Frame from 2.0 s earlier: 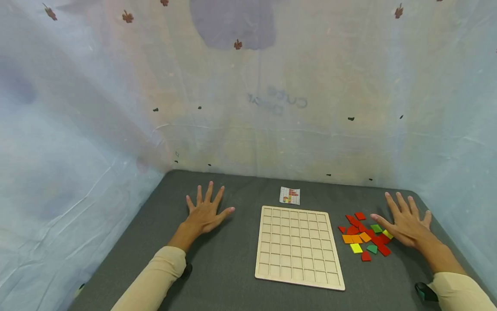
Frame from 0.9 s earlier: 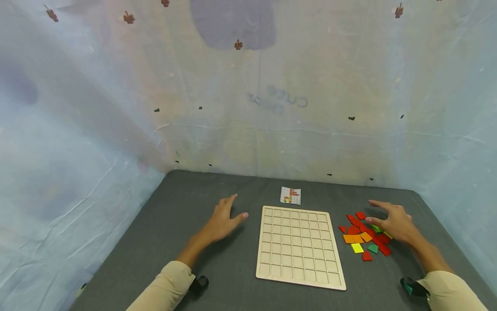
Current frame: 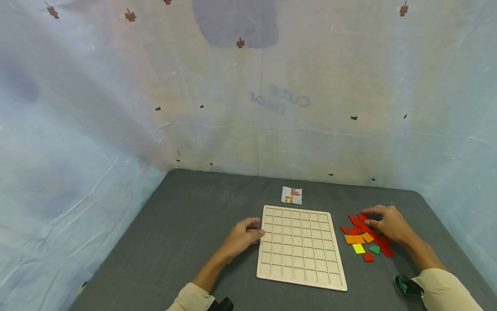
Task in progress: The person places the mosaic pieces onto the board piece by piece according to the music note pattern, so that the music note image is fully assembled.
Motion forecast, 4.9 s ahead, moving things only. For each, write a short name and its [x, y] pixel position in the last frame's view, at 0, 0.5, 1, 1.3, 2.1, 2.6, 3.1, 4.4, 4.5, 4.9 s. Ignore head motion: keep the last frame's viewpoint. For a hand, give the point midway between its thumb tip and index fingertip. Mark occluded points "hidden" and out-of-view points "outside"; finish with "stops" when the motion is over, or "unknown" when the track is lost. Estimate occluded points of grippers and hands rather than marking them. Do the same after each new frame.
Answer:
red square tile: [363, 216] [363, 217] [356, 214] [346, 212] [315, 213] [303, 215] [298, 214] stops
left hand: [259, 227] [261, 227] [261, 230] [260, 234] stops
right hand: [362, 219] [364, 220] [355, 218] [344, 215] [312, 216] [301, 217] [297, 216] [295, 216] [297, 216] [306, 215]

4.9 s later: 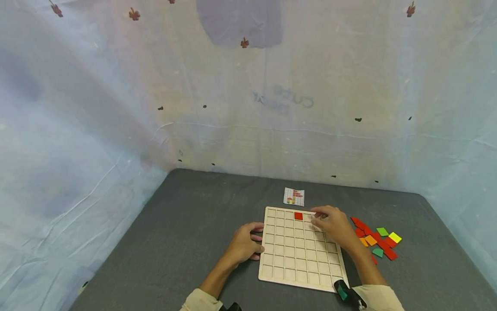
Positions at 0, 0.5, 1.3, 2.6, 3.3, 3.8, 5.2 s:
red triangle tile: hidden hidden hidden [346, 228] [346, 227] [340, 223] [311, 214]
right hand: [309, 217] [322, 216] [343, 224] [342, 231] [342, 231] [335, 227] [306, 218]

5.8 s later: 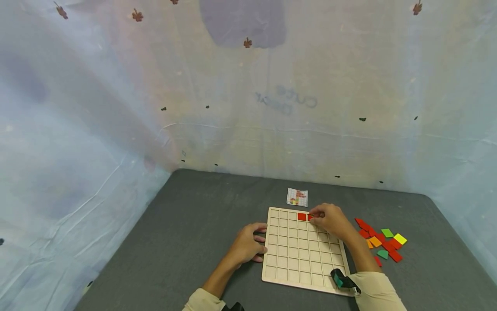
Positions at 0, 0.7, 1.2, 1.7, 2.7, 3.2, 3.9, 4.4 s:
right hand: [307, 220] [308, 220] [315, 216] [329, 216] [352, 221] [357, 223] [363, 227] [364, 227]

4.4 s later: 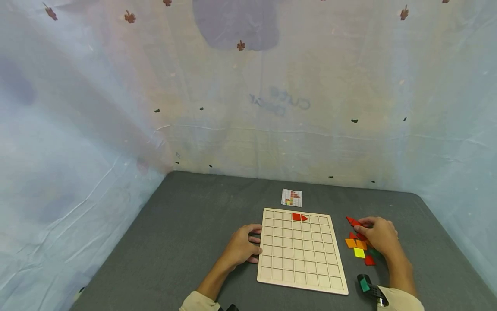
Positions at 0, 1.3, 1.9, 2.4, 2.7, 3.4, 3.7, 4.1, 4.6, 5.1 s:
red square tile: [356, 224] [323, 218] [310, 220] [303, 222] [301, 224] stops
right hand: [357, 226] [320, 221] [308, 223] [301, 226] [299, 227] [297, 227] [296, 228] [301, 225] [317, 221] [336, 220]

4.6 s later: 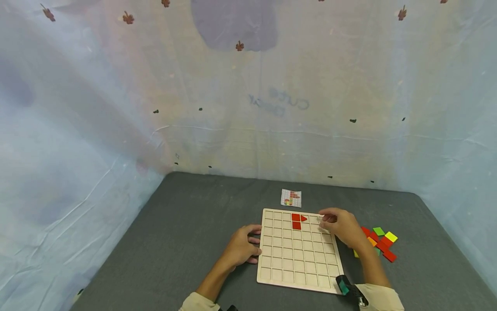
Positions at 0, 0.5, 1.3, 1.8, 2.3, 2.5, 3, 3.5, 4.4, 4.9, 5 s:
red square tile: [362, 236] [362, 236] [362, 236] [362, 236] [362, 236] [361, 236] [360, 234] [360, 232] [344, 224] [330, 224] [327, 223]
right hand: [317, 221] [335, 220] [363, 224] [365, 226] [366, 228] [364, 229] [358, 233] [358, 235] [343, 227] [327, 227] [326, 227]

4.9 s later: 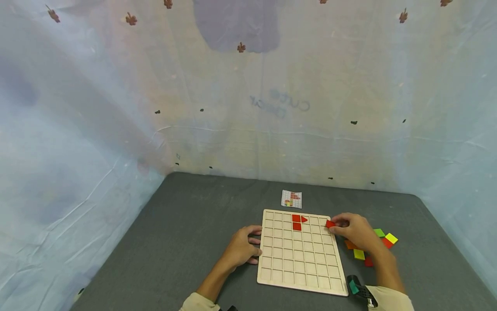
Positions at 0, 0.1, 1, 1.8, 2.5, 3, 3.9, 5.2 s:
red square tile: [330, 225] [328, 224] [310, 226] [306, 227] stops
right hand: [328, 228] [326, 228] [308, 230] [304, 228] [318, 224] [333, 222] [345, 223] [344, 227]

